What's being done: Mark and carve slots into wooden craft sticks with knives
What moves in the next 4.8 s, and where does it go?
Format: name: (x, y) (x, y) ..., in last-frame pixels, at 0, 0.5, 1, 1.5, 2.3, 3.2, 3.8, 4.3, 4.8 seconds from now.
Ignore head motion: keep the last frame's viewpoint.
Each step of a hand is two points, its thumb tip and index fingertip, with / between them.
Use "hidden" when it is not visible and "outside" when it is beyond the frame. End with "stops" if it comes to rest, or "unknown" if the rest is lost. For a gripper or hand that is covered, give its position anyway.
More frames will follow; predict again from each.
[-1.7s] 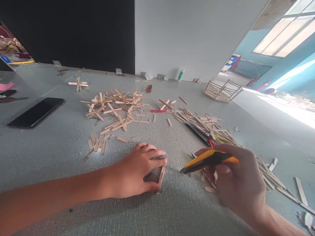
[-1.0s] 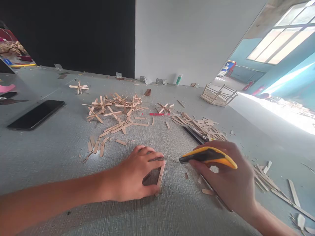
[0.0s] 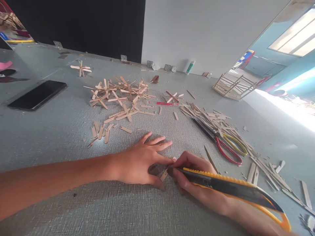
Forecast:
slotted wooden craft stick: (165, 174) (165, 174) (165, 175) (164, 174) (165, 174) (166, 173) (165, 174) (166, 174) (163, 160)
yellow and black utility knife: (229, 187) (227, 196) (225, 195) (225, 195) (224, 196) (218, 203) (221, 201) (220, 202) (233, 193)
left hand: (167, 191)/(179, 166) (166, 190)/(178, 167) (171, 192)/(181, 168) (171, 192)/(180, 167) (172, 193)/(180, 168) (172, 191)/(178, 167) (172, 192)/(178, 171) (175, 191)/(178, 172) (170, 178)/(173, 151)
right hand: (173, 171)/(178, 174) (173, 173)/(178, 180) (172, 171)/(176, 183) (171, 171)/(176, 181) (171, 173)/(176, 184) (172, 178)/(180, 188) (171, 174)/(175, 183) (171, 176)/(175, 186) (174, 169)/(181, 183)

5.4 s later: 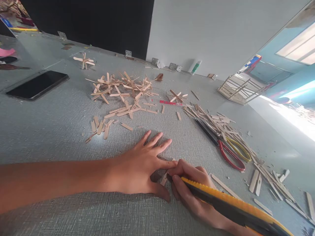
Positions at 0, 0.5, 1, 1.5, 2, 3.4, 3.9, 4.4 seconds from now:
slotted wooden craft stick: (165, 178) (165, 178) (166, 177) (163, 160) (167, 103) hidden hidden (174, 139)
yellow and black utility knife: (229, 207) (228, 206) (232, 217) (252, 212) (220, 198) (213, 149) (207, 135) (207, 135)
slim metal craft knife: (227, 197) (227, 197) (227, 197) (227, 197) (227, 197) (227, 197) (227, 197) (210, 140)
left hand: (173, 204)/(182, 170) (176, 201)/(177, 174) (171, 196)/(180, 173) (164, 180)/(170, 162) (162, 112)/(163, 119) unknown
right hand: (172, 176)/(176, 186) (171, 177)/(174, 186) (171, 180)/(179, 190) (182, 167)/(182, 176) (188, 159)/(185, 161) (229, 141)/(220, 141) (213, 170)/(216, 173) (215, 154)/(210, 155)

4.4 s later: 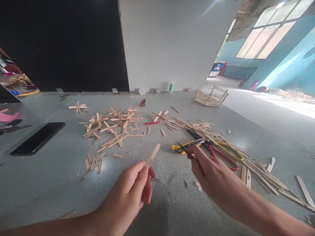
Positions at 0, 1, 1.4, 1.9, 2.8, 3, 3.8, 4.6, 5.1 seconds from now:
slotted wooden craft stick: (152, 159) (156, 170) (155, 169) (154, 168) (160, 174) (160, 182) (159, 186) (159, 185) (165, 184)
slim metal craft knife: (187, 151) (160, 174) (162, 178) (159, 177) hidden hidden hidden hidden hidden
left hand: (151, 166)/(152, 184) (152, 176)/(147, 197) (152, 175)/(150, 194) (153, 174)/(150, 194) (155, 178)/(153, 195) (154, 183)/(150, 201) (153, 185)/(148, 205) (155, 184)/(146, 205) (160, 184)/(156, 203)
right hand: (191, 164)/(190, 165) (182, 196)/(170, 170) (183, 196)/(163, 179) (181, 199)/(160, 181) (184, 183)/(170, 172) (180, 187)/(167, 176) (178, 192)/(165, 183) (179, 193)/(166, 181) (180, 190)/(171, 176)

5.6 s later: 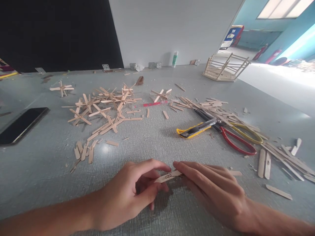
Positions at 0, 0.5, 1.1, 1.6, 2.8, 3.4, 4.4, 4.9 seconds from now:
slotted wooden craft stick: (168, 176) (164, 187) (166, 188) (165, 185) (166, 169) (165, 168) (162, 169) (166, 189)
left hand: (166, 186)/(171, 179) (168, 195)/(161, 191) (165, 201)/(153, 197) (169, 198)/(151, 190) (166, 168)/(160, 184) (163, 168)/(165, 176) (158, 174)/(171, 169) (163, 191)/(169, 191)
right hand: (191, 176)/(177, 166) (188, 187)/(173, 176) (191, 193)/(171, 181) (188, 185)/(172, 176) (181, 167)/(180, 175) (183, 168)/(183, 180) (187, 173)/(174, 168) (198, 196)/(172, 185)

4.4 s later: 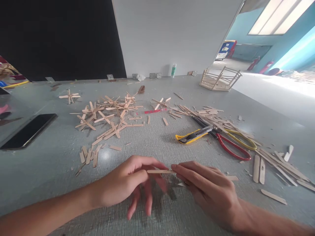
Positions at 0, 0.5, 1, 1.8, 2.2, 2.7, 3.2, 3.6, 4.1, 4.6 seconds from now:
slotted wooden craft stick: (162, 172) (166, 190) (164, 196) (166, 210) (159, 212) (163, 170) (154, 160) (151, 156) (149, 155) (159, 162)
slim metal craft knife: hidden (207, 169) (206, 170) (206, 175) (206, 173) hidden hidden hidden (183, 184) (201, 196)
left hand: (159, 176)/(171, 172) (164, 193)/(169, 193) (166, 194)/(163, 204) (162, 209)/(157, 217) (154, 175)/(142, 193) (160, 173)/(161, 186) (154, 165)/(156, 168) (154, 160)/(151, 171) (154, 162)/(152, 168) (159, 171)/(155, 190)
right hand: (185, 176)/(173, 170) (195, 195)/(171, 186) (188, 196)/(167, 188) (186, 223)/(167, 206) (195, 221)/(171, 202) (177, 172)/(168, 160) (190, 179)/(175, 159) (192, 196)/(180, 179) (189, 173)/(176, 170) (186, 191)/(177, 182)

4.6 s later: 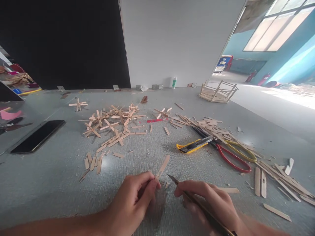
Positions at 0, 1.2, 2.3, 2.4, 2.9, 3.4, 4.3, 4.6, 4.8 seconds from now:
slotted wooden craft stick: (161, 171) (160, 190) (161, 192) (161, 191) (161, 192) (160, 190) stops
slim metal craft knife: (202, 206) (193, 224) (206, 235) (206, 235) (207, 223) (205, 230) (207, 232) (204, 229) (206, 234)
left hand: (160, 179)/(156, 199) (157, 176)/(148, 200) (160, 182)/(150, 201) (160, 182)/(150, 202) (159, 179)/(150, 197) stops
right hand: (187, 201)/(178, 191) (183, 216)/(170, 204) (179, 222)/(165, 205) (179, 221)/(165, 205) (178, 206)/(166, 199) (177, 214)/(163, 204) (176, 213)/(163, 202) (174, 209)/(161, 200) (174, 210)/(161, 201)

